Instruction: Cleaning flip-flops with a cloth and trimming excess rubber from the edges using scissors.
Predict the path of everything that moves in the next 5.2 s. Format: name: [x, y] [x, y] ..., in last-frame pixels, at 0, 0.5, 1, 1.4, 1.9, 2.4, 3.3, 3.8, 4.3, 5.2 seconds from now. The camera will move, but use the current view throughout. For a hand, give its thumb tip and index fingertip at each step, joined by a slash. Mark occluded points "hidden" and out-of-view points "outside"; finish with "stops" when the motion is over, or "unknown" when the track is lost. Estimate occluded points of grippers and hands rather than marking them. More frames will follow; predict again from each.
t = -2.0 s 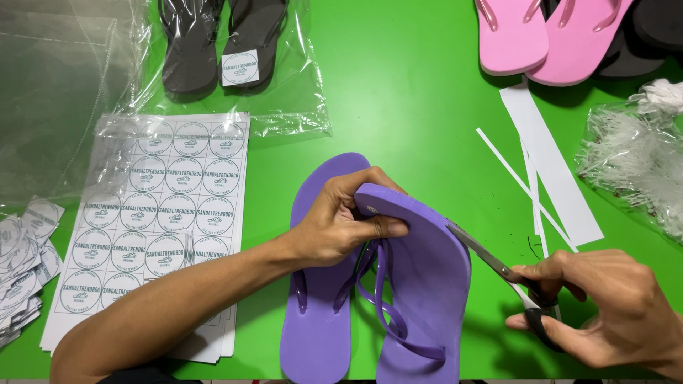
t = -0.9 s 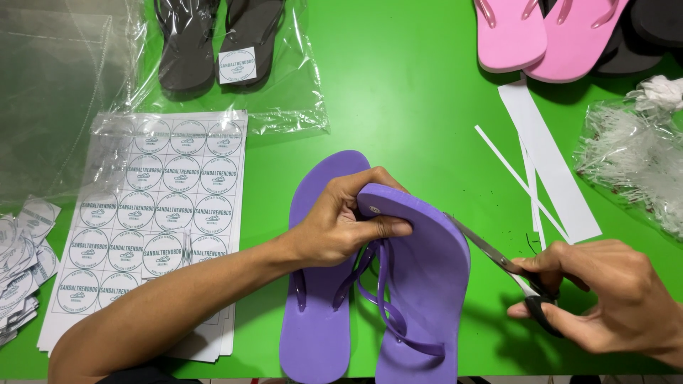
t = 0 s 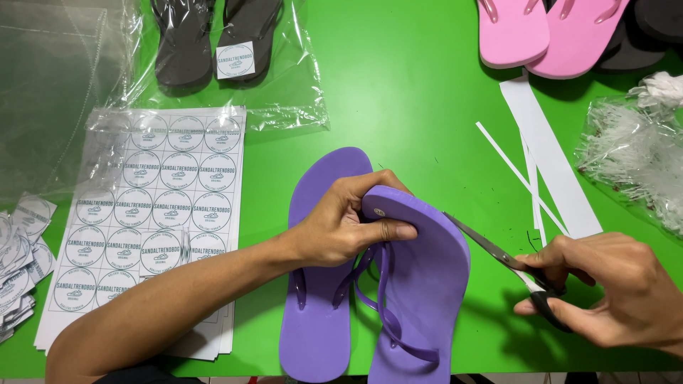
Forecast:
purple flip-flop with size sticker: [419, 295] [418, 295] [418, 299] [415, 299] [414, 299] [411, 299] [410, 300] [419, 300] [441, 301] [401, 186]
black-handled scissors: [516, 266] [518, 270] [514, 268] [527, 264] [515, 270] [516, 268] [518, 262] [515, 214] [511, 163] [564, 180]
left hand: [414, 232]/[410, 216] [415, 234]/[412, 218] [418, 239]/[416, 225] [418, 239]/[412, 226] [419, 239]/[411, 225] [418, 240]/[413, 228] [421, 240]/[410, 231] [408, 232]/[428, 200] [408, 288]/[444, 197] [415, 244]/[438, 181]
right hand: [521, 306]/[517, 265] [525, 320]/[516, 271] [518, 311]/[511, 268] [529, 313]/[527, 262] [520, 312]/[512, 269] [523, 318]/[515, 271] [523, 309]/[515, 260] [495, 280]/[507, 217] [478, 227]/[475, 185] [491, 200]/[507, 159]

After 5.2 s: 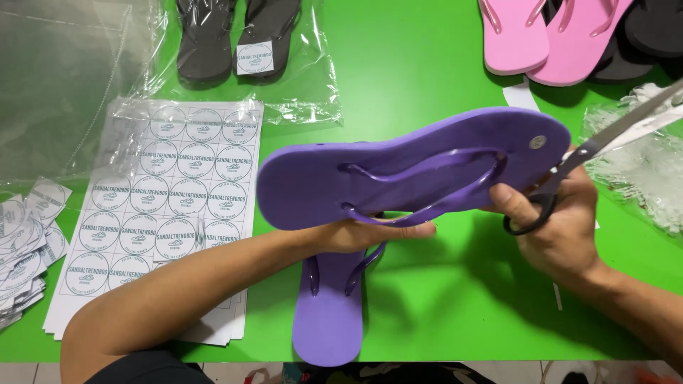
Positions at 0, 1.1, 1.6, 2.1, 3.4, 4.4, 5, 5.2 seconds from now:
purple flip-flop with size sticker: [414, 174] [341, 176] [328, 173] [328, 173] [316, 158] [300, 150] stops
black-handled scissors: [566, 169] [541, 201] [536, 190] [567, 174] [560, 190] [513, 212] stops
left hand: [430, 223]/[449, 171] [420, 212]/[431, 199] [416, 213]/[425, 203] [410, 215]/[431, 176] [417, 212]/[433, 176] [399, 189]/[410, 172] [399, 194]/[409, 182] [399, 194]/[413, 185]
right hand: [499, 188]/[513, 151] [460, 235]/[483, 205] [471, 241]/[484, 200] [495, 221]/[510, 189] [487, 226]/[505, 194] [505, 263]/[514, 206] [500, 262]/[519, 208] [499, 257]/[519, 205]

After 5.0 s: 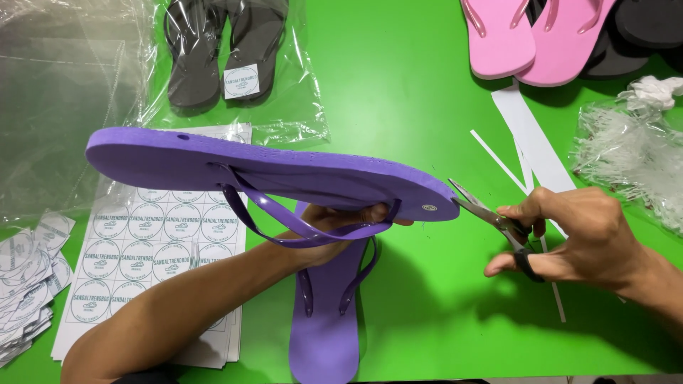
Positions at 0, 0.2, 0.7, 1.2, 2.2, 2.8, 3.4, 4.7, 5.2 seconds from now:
purple flip-flop with size sticker: [277, 176] [278, 176] [280, 175] [280, 173] [284, 180] [281, 177] [285, 189] [318, 193] [323, 190]
black-handled scissors: [502, 223] [502, 222] [505, 226] [506, 221] [505, 227] [510, 224] [517, 224] [510, 245] [513, 246]
left hand: [382, 213]/[393, 200] [383, 213]/[399, 202] [383, 213]/[395, 196] [382, 215]/[395, 202] [386, 225]/[398, 210] [383, 216]/[397, 204] [390, 229]/[402, 211] [400, 254]/[414, 238] [403, 254]/[416, 240]
right hand: [495, 276]/[511, 219] [493, 271]/[510, 217] [490, 266]/[517, 227] [496, 277]/[514, 218] [493, 285]/[515, 228] [487, 260]/[524, 219] [499, 276]/[521, 220] [497, 291]/[528, 240] [502, 298]/[528, 245]

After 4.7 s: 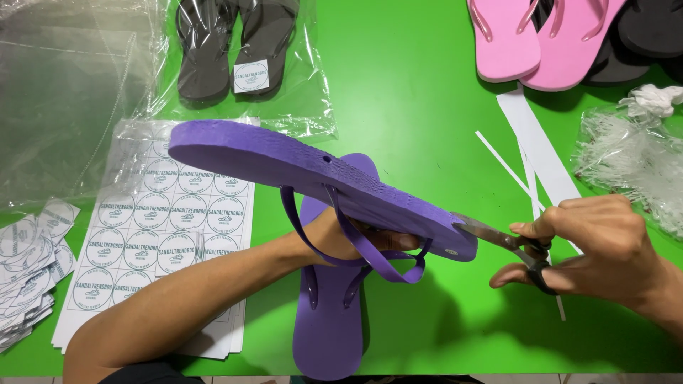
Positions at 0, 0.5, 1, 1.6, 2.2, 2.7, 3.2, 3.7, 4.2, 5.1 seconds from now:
purple flip-flop with size sticker: [326, 187] [330, 184] [343, 181] [352, 187] [350, 181] [353, 187] [357, 189] [368, 185] [426, 132] [453, 267]
black-handled scissors: [512, 242] [515, 243] [516, 242] [520, 242] [511, 243] [510, 246] [510, 242] [530, 199] [578, 149] [623, 124]
left hand: [405, 248]/[419, 233] [409, 248]/[421, 235] [410, 252]/[423, 239] [414, 254]/[425, 241] [415, 254]/[427, 241] [414, 256]/[428, 240] [415, 255]/[428, 242] [415, 252]/[423, 245] [429, 248]/[431, 209] [455, 175]/[450, 173]
right hand: [499, 288]/[531, 238] [504, 294]/[530, 243] [503, 297]/[534, 242] [508, 300]/[534, 240] [494, 290]/[525, 241] [500, 305]/[519, 244] [494, 289]/[522, 239] [510, 253]/[530, 201] [592, 197]/[553, 161] [623, 165]/[568, 141]

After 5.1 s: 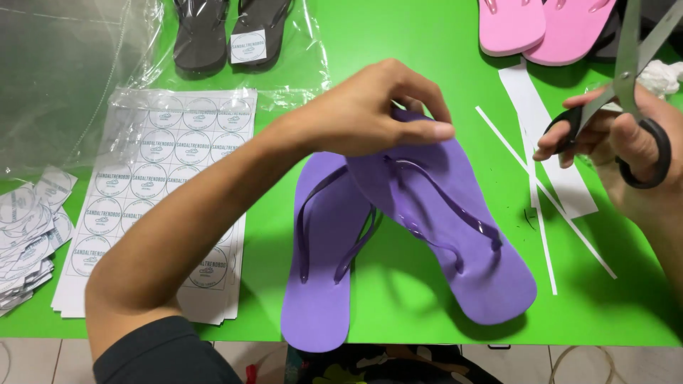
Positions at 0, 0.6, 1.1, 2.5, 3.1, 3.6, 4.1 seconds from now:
purple flip-flop with size sticker: [440, 213] [440, 250] stops
purple flip-flop: [328, 241] [328, 241] [294, 163] [470, 158] [473, 189] [469, 199] [478, 214]
black-handled scissors: [623, 87] [512, 170] [502, 170] [533, 188] [528, 188] [519, 194] [534, 194]
left hand: [450, 135]/[445, 135] [401, 138]/[363, 131] [316, 127]/[299, 134] [466, 133]/[424, 88] [462, 160]/[436, 123] [441, 150]/[443, 127] [444, 171]/[451, 148]
right hand: [620, 129]/[568, 110] [486, 193]/[503, 153] [475, 196]/[493, 165] [492, 223]/[527, 169] [500, 235]/[514, 183] [492, 243]/[505, 193] [507, 233]/[512, 193]

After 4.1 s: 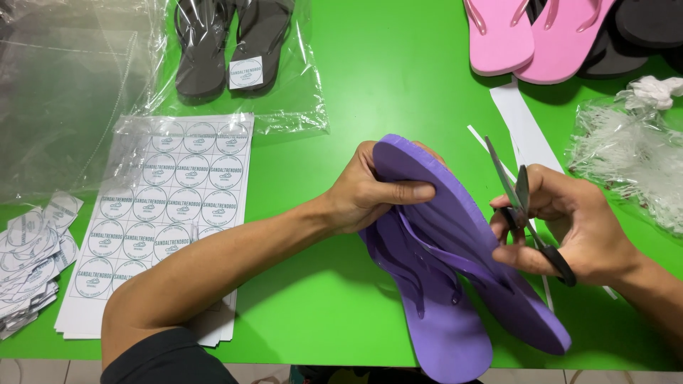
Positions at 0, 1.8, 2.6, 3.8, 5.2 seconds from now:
purple flip-flop: [464, 240] [503, 234] [420, 192] [414, 197] [415, 200]
black-handled scissors: [525, 217] [668, 327] [589, 255] [576, 261] [574, 259]
left hand: [430, 196]/[438, 173] [432, 202]/[436, 187] [363, 175]/[366, 156] [361, 189]/[363, 167] [364, 194]/[366, 170]
right hand: [499, 256]/[504, 214] outside/[668, 329] [589, 285]/[625, 265] [572, 298]/[612, 263] [576, 297]/[610, 261]

